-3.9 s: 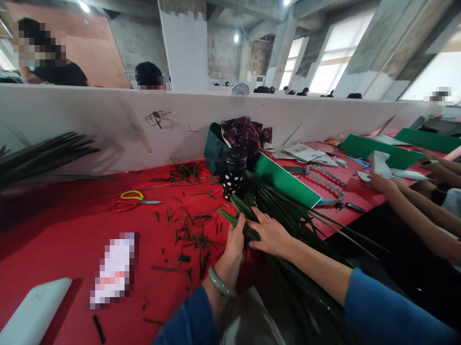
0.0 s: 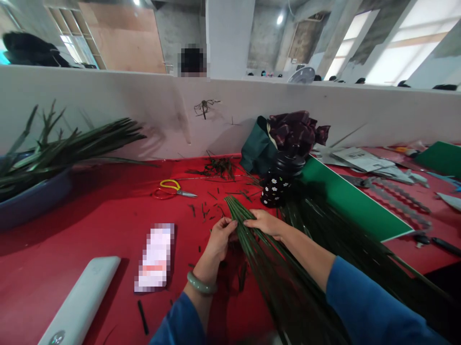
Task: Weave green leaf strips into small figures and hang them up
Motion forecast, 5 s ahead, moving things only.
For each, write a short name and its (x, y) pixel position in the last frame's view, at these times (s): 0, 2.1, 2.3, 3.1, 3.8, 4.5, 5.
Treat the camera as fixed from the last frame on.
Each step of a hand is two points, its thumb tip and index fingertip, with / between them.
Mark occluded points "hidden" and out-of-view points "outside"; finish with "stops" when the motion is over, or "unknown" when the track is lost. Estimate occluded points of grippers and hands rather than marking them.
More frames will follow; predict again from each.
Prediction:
long green leaf strip: hidden (256, 244) (242, 238) (255, 243) (260, 248) (268, 249) (251, 273)
narrow green leaf strip: hidden (264, 239) (244, 230) (247, 231) (248, 224) (257, 230) (292, 228)
bundle of long green leaves: (277, 273) (396, 259) (364, 242) hidden hidden hidden hidden
left hand: (237, 222)/(232, 225) (232, 218)/(229, 219) (216, 214)/(213, 212) (224, 216)/(221, 220) (245, 227)/(244, 226) (238, 225)/(238, 227) (245, 241)/(246, 244)
right hand: (242, 224)/(239, 222) (359, 196)/(362, 195) (333, 184)/(336, 180) (255, 239)/(249, 234) (249, 229)/(251, 234) (256, 236)/(254, 237) (271, 223)/(271, 226)

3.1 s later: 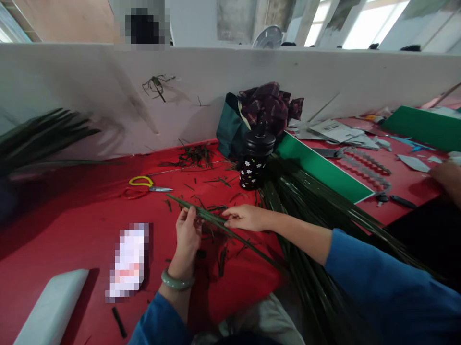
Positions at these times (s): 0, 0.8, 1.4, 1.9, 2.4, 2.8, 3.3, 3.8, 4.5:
small woven leaf figure: hidden hidden hidden hidden (215, 211) (215, 211) (215, 211) (208, 189) (192, 207)
long green leaf strip: (229, 231) (234, 235) (241, 235) (221, 263) (238, 256) (233, 253) (219, 254) (198, 253) (203, 260)
narrow green leaf strip: (220, 220) (221, 213) (232, 217) (265, 209) (344, 186) hidden hidden hidden hidden
left hand: (195, 209)/(192, 214) (217, 216)/(217, 215) (211, 215)/(212, 217) (214, 232)/(217, 234) (216, 229)/(217, 231) (215, 224)/(214, 226) (195, 218)/(194, 217) (189, 213)/(187, 217) (198, 210)/(197, 207)
right hand: (227, 227)/(222, 222) (223, 218)/(225, 222) (231, 223)/(229, 225) (245, 208)/(245, 211) (317, 156)/(317, 158) (295, 156)/(294, 150) (226, 214)/(224, 204) (221, 193)/(219, 191) (207, 203)/(203, 197)

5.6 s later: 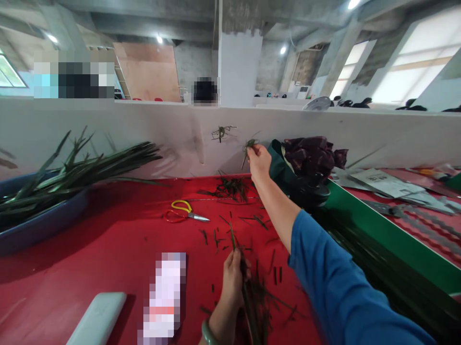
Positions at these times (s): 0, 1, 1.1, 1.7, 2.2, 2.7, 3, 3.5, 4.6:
small woven leaf figure: (249, 148) (236, 130) (235, 130) (236, 125) (234, 129) (233, 128) (234, 130) (234, 131) (231, 124)
long green leaf strip: (245, 287) (240, 274) stops
left hand: (238, 248)/(246, 260) (235, 243)/(242, 250) stops
right hand: (249, 143)/(247, 139) (236, 131)/(238, 130) (236, 131)/(238, 131) (237, 126)/(239, 126) (235, 130)/(237, 129) (233, 128)/(236, 128) (233, 130)/(236, 129) (234, 132)/(237, 130) (232, 126)/(235, 124)

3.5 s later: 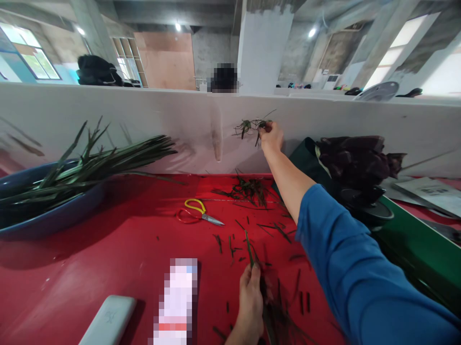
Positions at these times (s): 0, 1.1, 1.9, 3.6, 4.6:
small woven leaf figure: (262, 127) (260, 118) (262, 123) (243, 188) hidden
long green leaf strip: (264, 301) (264, 301) (264, 301) (264, 301) outside
right hand: (260, 127)/(263, 125) (259, 120)/(262, 118) (259, 124)/(263, 121) (244, 192)/(247, 192) (270, 271)/(270, 277)

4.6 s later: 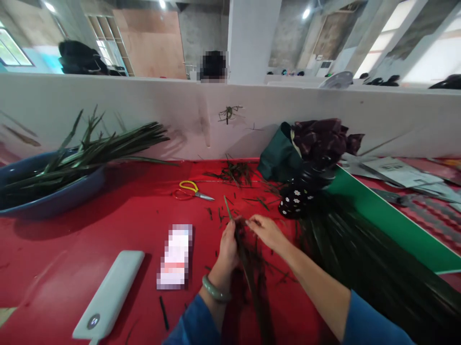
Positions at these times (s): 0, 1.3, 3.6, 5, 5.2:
scissors with red and yellow handles: (191, 192) (191, 192) (254, 252) (297, 283) (297, 288)
long green leaf strip: (246, 266) (286, 296) (254, 312) (240, 323) (242, 316)
left hand: (233, 221)/(242, 218) (249, 283)/(250, 280) (265, 258)/(266, 256) (262, 278)/(263, 275) (262, 272)/(261, 280)
right hand: (245, 220)/(246, 226) (277, 250)/(277, 254) (276, 208)/(275, 220) (294, 307)/(286, 277) (297, 311)/(287, 279)

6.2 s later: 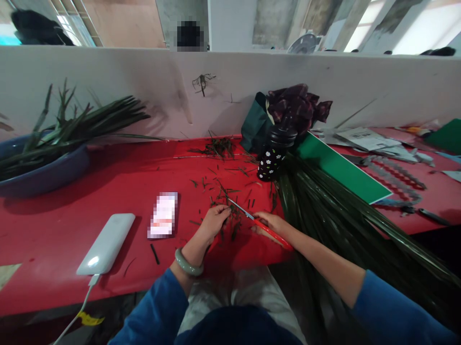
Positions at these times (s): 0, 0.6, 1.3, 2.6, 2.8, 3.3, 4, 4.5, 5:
scissors with red and yellow handles: (259, 222) (252, 204) (252, 204) (252, 204) (252, 204) (252, 204) (244, 203) (254, 208) (246, 229)
long green leaf strip: (210, 243) (230, 211) (230, 222) (225, 223) (226, 223) (227, 223) (226, 214) (226, 213) (222, 207)
left hand: (232, 210)/(232, 215) (199, 172)/(196, 171) (219, 205)/(220, 204) (211, 201)/(211, 203) (214, 201)/(213, 202) (215, 201)/(213, 203) (217, 202)/(216, 203) (215, 201)/(214, 201) (219, 203)/(217, 202)
right hand: (251, 229)/(248, 220) (227, 212)/(226, 217) (235, 208)/(234, 208) (288, 230)/(282, 220) (329, 231)/(313, 217) (312, 225)/(306, 210) (250, 212)/(247, 198) (255, 224)/(253, 203) (243, 238)/(244, 219)

